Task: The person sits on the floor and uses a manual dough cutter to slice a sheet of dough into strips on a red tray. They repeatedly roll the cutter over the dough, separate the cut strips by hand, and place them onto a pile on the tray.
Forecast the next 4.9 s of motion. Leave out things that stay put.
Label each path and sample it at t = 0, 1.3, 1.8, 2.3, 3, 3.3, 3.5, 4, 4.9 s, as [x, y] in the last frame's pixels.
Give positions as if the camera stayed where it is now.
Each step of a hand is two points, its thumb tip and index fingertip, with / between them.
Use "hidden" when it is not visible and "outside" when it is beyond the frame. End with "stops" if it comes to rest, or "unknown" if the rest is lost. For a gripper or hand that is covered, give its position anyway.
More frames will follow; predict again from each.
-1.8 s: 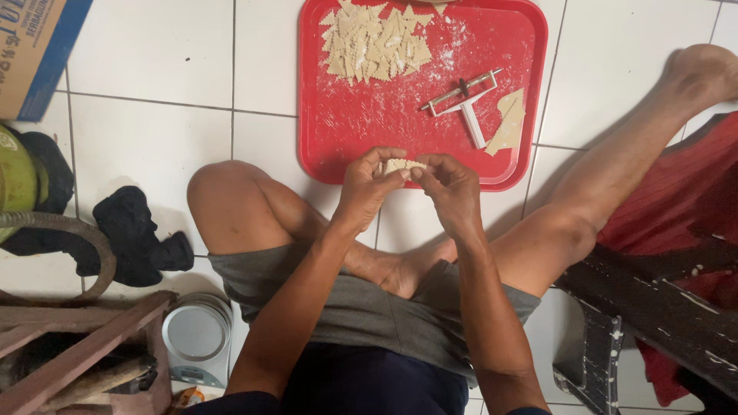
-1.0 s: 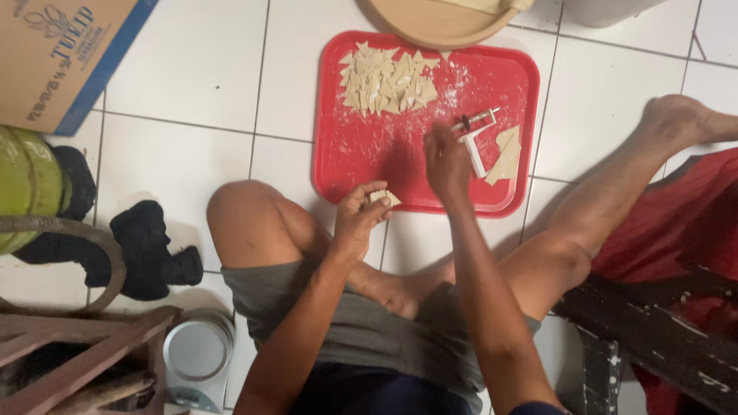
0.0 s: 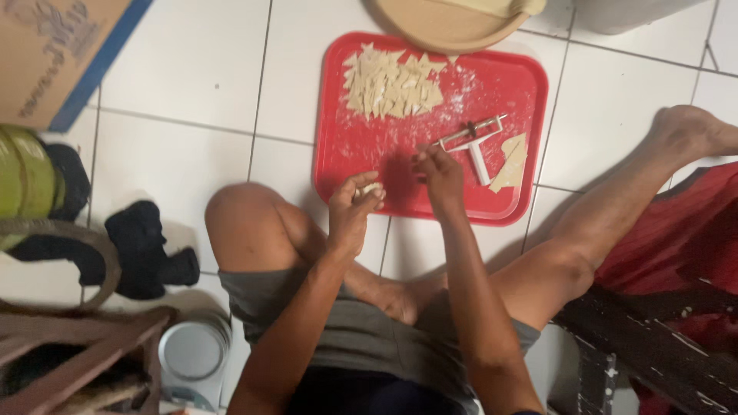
scored dough strip: [371, 189] [381, 196] [382, 197] [381, 193] [386, 193] [384, 182] [387, 184] [381, 187] [398, 197]
left hand: [380, 191]/[374, 173] [382, 194]/[378, 176] [389, 197]/[383, 176] [388, 196]/[380, 165] [386, 195]/[383, 167] [388, 186]/[381, 154] [387, 189]/[383, 157] [382, 184]/[375, 165] [398, 199]/[390, 171]
right hand: [422, 154]/[418, 146] [430, 124]/[442, 107] [409, 189]/[410, 188] [402, 170]/[395, 178] [453, 118]/[454, 104] [396, 183]/[396, 173] [395, 185]/[398, 184] [431, 134]/[440, 140] [432, 161]/[431, 164]

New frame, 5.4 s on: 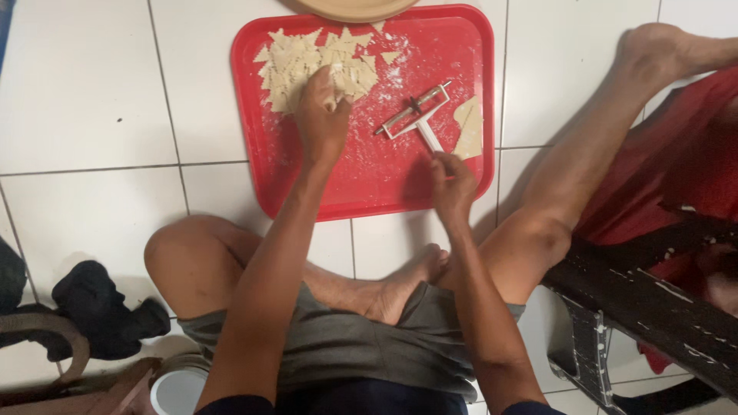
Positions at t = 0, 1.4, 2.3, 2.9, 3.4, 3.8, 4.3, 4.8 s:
white-handled rolling dough cutter: [421, 121] [421, 121] [397, 189] [386, 186] [379, 178] [377, 172] [369, 161] [364, 149]
long flat dough strip: [468, 135] [361, 170] [367, 159] [359, 158] [363, 157] [365, 157] [368, 155] hidden
left hand: [346, 98]/[328, 65] [353, 174]/[345, 165] [358, 192]/[363, 160] [345, 203]/[342, 163] [342, 202]/[345, 166] [334, 184]/[354, 157] [340, 164]/[356, 151] [319, 160]/[338, 141]
right hand: [437, 161]/[435, 155] [389, 172]/[391, 167] [406, 210]/[405, 188] [398, 206]/[394, 186] [393, 196]/[387, 176] [390, 190]/[385, 173] [386, 181]/[380, 159] [381, 168]/[371, 144]

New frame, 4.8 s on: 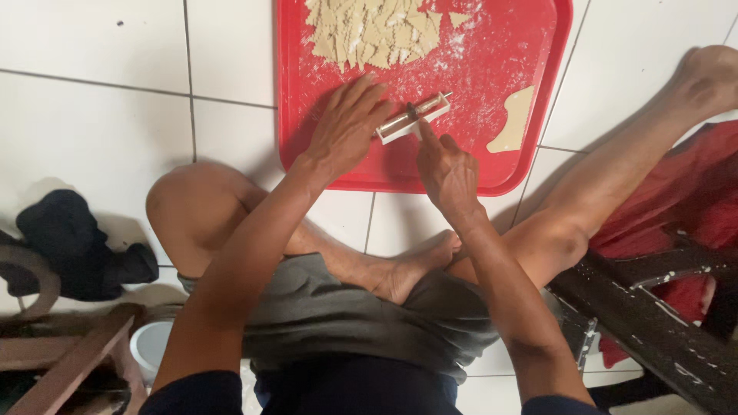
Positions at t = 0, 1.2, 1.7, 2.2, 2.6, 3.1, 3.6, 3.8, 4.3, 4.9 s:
white-handled rolling dough cutter: [417, 122] [450, 177] [429, 155] [427, 135] [432, 121] [433, 168] [426, 151] [424, 146] [420, 133] [443, 131]
long flat dough strip: hidden [428, 133] [412, 129] [416, 123] [408, 133] [415, 132] [409, 127] [408, 125] [396, 123] [401, 123]
left hand: [361, 124]/[388, 107] [411, 145]/[417, 124] [366, 150]/[388, 140] [386, 162]/[392, 153] [389, 150]/[393, 133] [379, 134]/[386, 123] [367, 142]/[382, 132] [366, 139]/[381, 129] [364, 136]/[380, 121] [358, 141]/[376, 122]
right hand: [427, 146]/[422, 118] [446, 201]/[454, 180] [429, 177]/[433, 159] [429, 156]/[432, 139] [436, 143]/[438, 122] [437, 191]/[437, 171] [432, 173]/[429, 154] [433, 168]/[428, 150] [427, 155]/[424, 136] [447, 159]/[449, 133]

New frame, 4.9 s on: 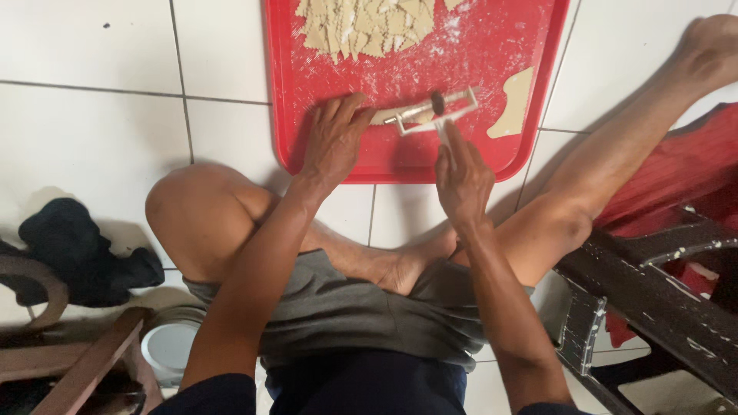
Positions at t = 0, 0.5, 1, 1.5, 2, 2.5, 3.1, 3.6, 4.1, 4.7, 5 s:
white-handled rolling dough cutter: [441, 120] [407, 150] [406, 131] [405, 117] [424, 153] [411, 153] [404, 131] [385, 107] [398, 159] [383, 136] [381, 127]
long flat dough strip: [398, 114] [404, 117] [404, 117] [393, 126] [398, 113] [402, 116] [390, 115] [414, 112] stops
left hand: [355, 134]/[372, 114] [351, 133]/[366, 119] [345, 140]/[347, 136] [363, 166]/[375, 142] [359, 153]/[371, 120] [360, 125]/[374, 111] [358, 128]/[372, 117] [351, 123]/[373, 106] [346, 134]/[362, 126] [341, 127]/[356, 116] [342, 147]/[342, 143]
right hand: [446, 149]/[447, 121] [411, 174]/[413, 153] [409, 151]/[411, 133] [408, 137]/[408, 117] [433, 177]/[433, 156] [422, 176]/[419, 157] [414, 153]/[408, 136] [400, 131]/[392, 110] [402, 182]/[404, 161] [388, 155]/[389, 137] [385, 147]/[386, 130]

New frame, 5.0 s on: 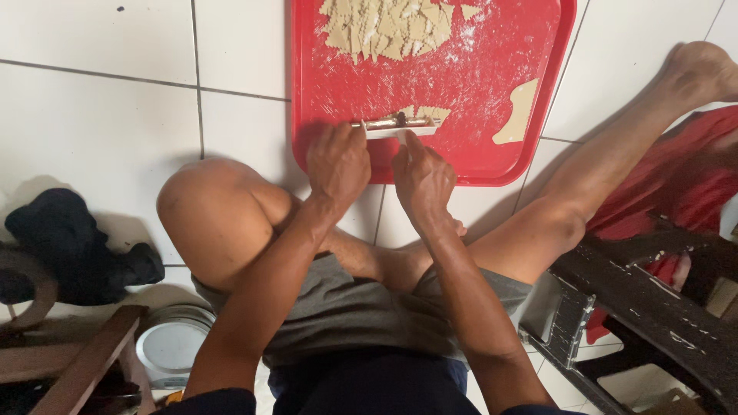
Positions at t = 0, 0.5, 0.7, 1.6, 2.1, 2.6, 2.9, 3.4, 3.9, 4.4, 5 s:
white-handled rolling dough cutter: [400, 130] [403, 115] [414, 109] [403, 137] [395, 121] [380, 97] [383, 108] [397, 125] [414, 162] [467, 123] [489, 91]
left hand: [360, 147]/[361, 143] [371, 170]/[374, 162] [374, 158]/[382, 141] [371, 124]/[382, 115] [369, 121]/[384, 108] [343, 107]/[357, 84] [332, 113]/[347, 89] [333, 126]/[345, 105] [406, 141]/[423, 126] [396, 145]/[394, 113] [411, 167]/[420, 119]
right hand: [404, 149]/[405, 133] [406, 138]/[407, 116] [425, 135]/[425, 113] [415, 160]/[410, 143] [407, 145]/[400, 128] [391, 120]/[383, 103] [397, 136]/[390, 112] [412, 156]/[409, 134] [422, 193]/[429, 169] [463, 159]/[477, 140] [414, 163]/[415, 156]

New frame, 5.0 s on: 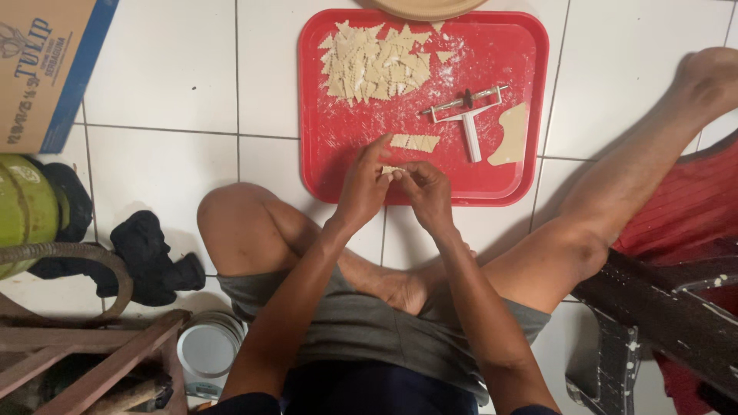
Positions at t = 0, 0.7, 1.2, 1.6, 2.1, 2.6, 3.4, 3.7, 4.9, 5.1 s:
long flat dough strip: [415, 143] [415, 143] [412, 142] [423, 147] [415, 160] [397, 163] [384, 154] [379, 151] [396, 151] [415, 113]
left hand: [390, 176]/[391, 134] [381, 91]/[381, 64] [376, 164]/[382, 145] [404, 171]/[406, 162] [410, 151]/[407, 143] [404, 165]/[399, 150] [387, 156]/[380, 143] [382, 153]/[375, 141] [393, 155]/[388, 140] [365, 152]/[365, 137]
right hand: [395, 174]/[397, 168] [467, 107]/[467, 100] [423, 155]/[432, 141] [418, 151]/[421, 148] [418, 170]/[420, 159] [412, 170]/[412, 164] [392, 157]/[392, 151] [406, 144]/[407, 143] [397, 152]/[397, 148] [417, 110]/[418, 113]

